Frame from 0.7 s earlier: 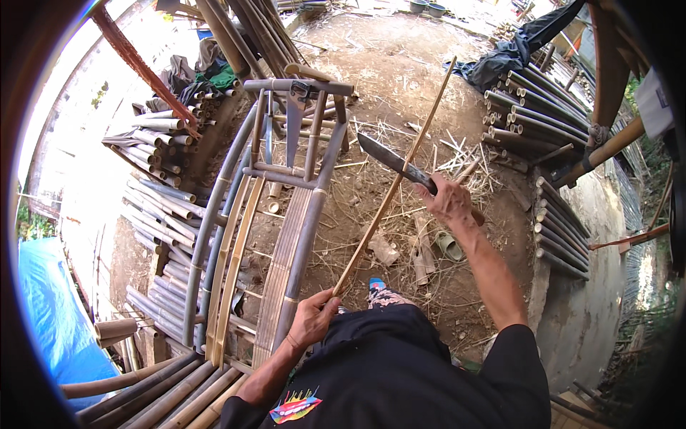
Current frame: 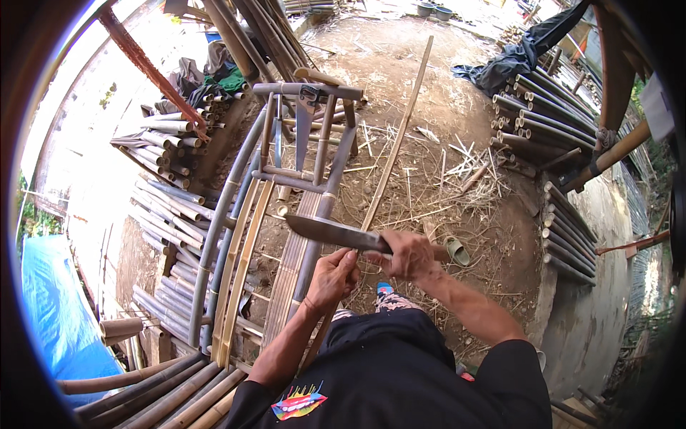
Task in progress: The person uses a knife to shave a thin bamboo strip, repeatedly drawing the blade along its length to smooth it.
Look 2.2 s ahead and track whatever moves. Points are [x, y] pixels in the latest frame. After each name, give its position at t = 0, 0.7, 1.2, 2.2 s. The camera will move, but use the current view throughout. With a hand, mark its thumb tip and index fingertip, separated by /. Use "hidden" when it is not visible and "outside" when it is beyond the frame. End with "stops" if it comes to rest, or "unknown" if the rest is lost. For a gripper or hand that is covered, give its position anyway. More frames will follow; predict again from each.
large dark-bladed knife: [359, 238] [384, 219] [440, 151] [424, 159]
long thin bamboo strip: [378, 195] [394, 208] [415, 212] [403, 210]
left hand: [353, 252]/[363, 253] [337, 317]/[346, 308] [330, 335]/[340, 328] [366, 281]/[372, 290]
right hand: [369, 253]/[391, 241] [400, 229]/[417, 221] [444, 173]/[453, 182] [432, 187]/[444, 192]

